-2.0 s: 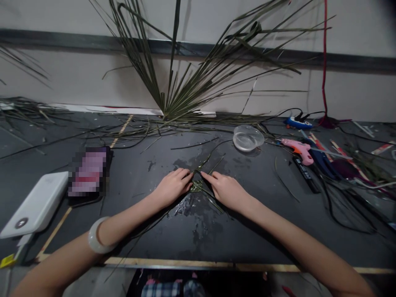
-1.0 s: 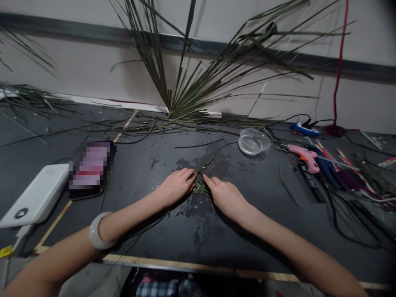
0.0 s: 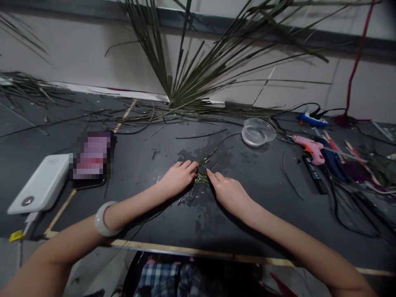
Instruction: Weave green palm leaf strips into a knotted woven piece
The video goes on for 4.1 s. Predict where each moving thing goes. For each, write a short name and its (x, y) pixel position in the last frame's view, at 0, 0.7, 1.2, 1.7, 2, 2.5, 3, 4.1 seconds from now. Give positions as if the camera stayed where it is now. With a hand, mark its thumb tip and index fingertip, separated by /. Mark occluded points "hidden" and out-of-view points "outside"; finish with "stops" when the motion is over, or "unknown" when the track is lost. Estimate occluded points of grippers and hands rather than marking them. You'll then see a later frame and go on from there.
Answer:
yellow utility knife: (205, 170) (204, 168) (202, 168) (202, 169) (227, 158) (255, 170) stops
thin palm leaf offcut: (220, 144) (220, 144) (220, 144) (220, 144) (220, 144) (210, 150) hidden hidden
right hand: (219, 184)/(207, 171) (214, 179)/(205, 166) (217, 179)/(205, 167) (217, 179)/(206, 168) (235, 165)/(228, 155) (212, 150)/(208, 152) (227, 91)/(220, 69) unknown

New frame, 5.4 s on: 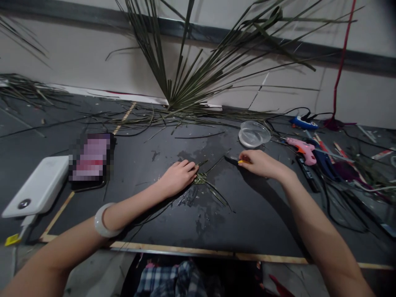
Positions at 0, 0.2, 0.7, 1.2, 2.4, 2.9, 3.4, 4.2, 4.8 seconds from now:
yellow utility knife: (241, 163) (240, 165) (223, 181) (224, 183) (204, 169) (203, 170) (204, 171) (224, 152) (240, 163)
left hand: (196, 175)/(197, 168) (196, 175)/(197, 168) (196, 176)/(197, 168) (196, 175)/(197, 168) (196, 176)/(196, 171) (195, 177)/(193, 176) (194, 178)/(195, 175) (196, 176)/(198, 168) (196, 175)/(198, 168)
right hand: (239, 163)/(238, 163) (232, 159)/(229, 160) (214, 170)/(204, 164) (214, 173)/(203, 167) (214, 178)/(203, 168) (214, 179)/(204, 169) (215, 181)/(205, 170) (225, 158)/(219, 152) (202, 164)/(201, 166)

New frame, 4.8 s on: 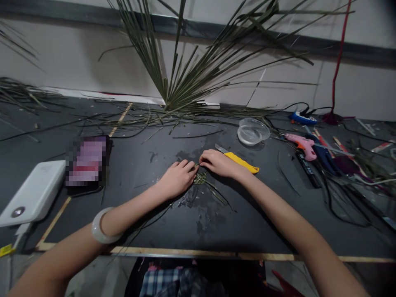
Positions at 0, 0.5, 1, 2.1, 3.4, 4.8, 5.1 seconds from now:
yellow utility knife: (239, 162) (239, 162) (222, 152) (215, 174) (208, 174) (226, 161) (242, 170)
right hand: (201, 164)/(201, 165) (202, 161)/(201, 164) (215, 157)/(216, 150) (214, 177)/(205, 169) (213, 180)/(206, 172) (230, 166)/(226, 158) (211, 167)/(206, 166)

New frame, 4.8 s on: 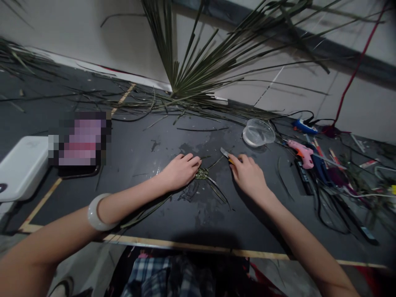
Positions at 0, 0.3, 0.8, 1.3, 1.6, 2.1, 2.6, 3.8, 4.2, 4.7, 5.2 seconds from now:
yellow utility knife: (230, 159) (246, 170) (246, 170) (237, 163) (240, 164) (250, 162) (245, 164) (254, 154) (249, 155) (245, 157) (229, 163)
left hand: (197, 171)/(199, 164) (197, 170)/(200, 162) (197, 170)/(200, 162) (197, 170)/(200, 162) (198, 169)/(200, 161) (187, 157)/(196, 151) (201, 170)/(203, 160) (189, 161)/(200, 158) (204, 173)/(210, 166) (211, 182)/(216, 170) (216, 190)/(215, 171)
right hand: (234, 164)/(230, 156) (214, 164)/(209, 162) (213, 164)/(208, 144) (231, 165)/(233, 149) (237, 166)/(235, 159) (249, 163)/(246, 156) (244, 165)/(241, 160) (257, 161)/(253, 149) (252, 162)/(248, 151) (250, 164)/(245, 154) (241, 174)/(229, 161)

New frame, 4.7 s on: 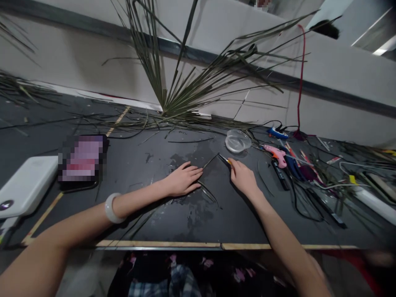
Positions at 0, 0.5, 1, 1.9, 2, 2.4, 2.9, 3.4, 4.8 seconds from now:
yellow utility knife: (228, 162) (214, 167) (212, 171) (215, 173) (215, 174) (216, 176) (244, 179) stops
left hand: (200, 186)/(204, 175) (204, 192)/(203, 176) (205, 193)/(204, 176) (204, 185)/(205, 172) stops
right hand: (233, 167)/(228, 159) (225, 176)/(214, 166) (224, 182)/(210, 171) (225, 183)/(210, 171) (226, 183)/(210, 172) (227, 186)/(212, 174) (245, 159)/(247, 154) (242, 147)/(236, 147) unknown

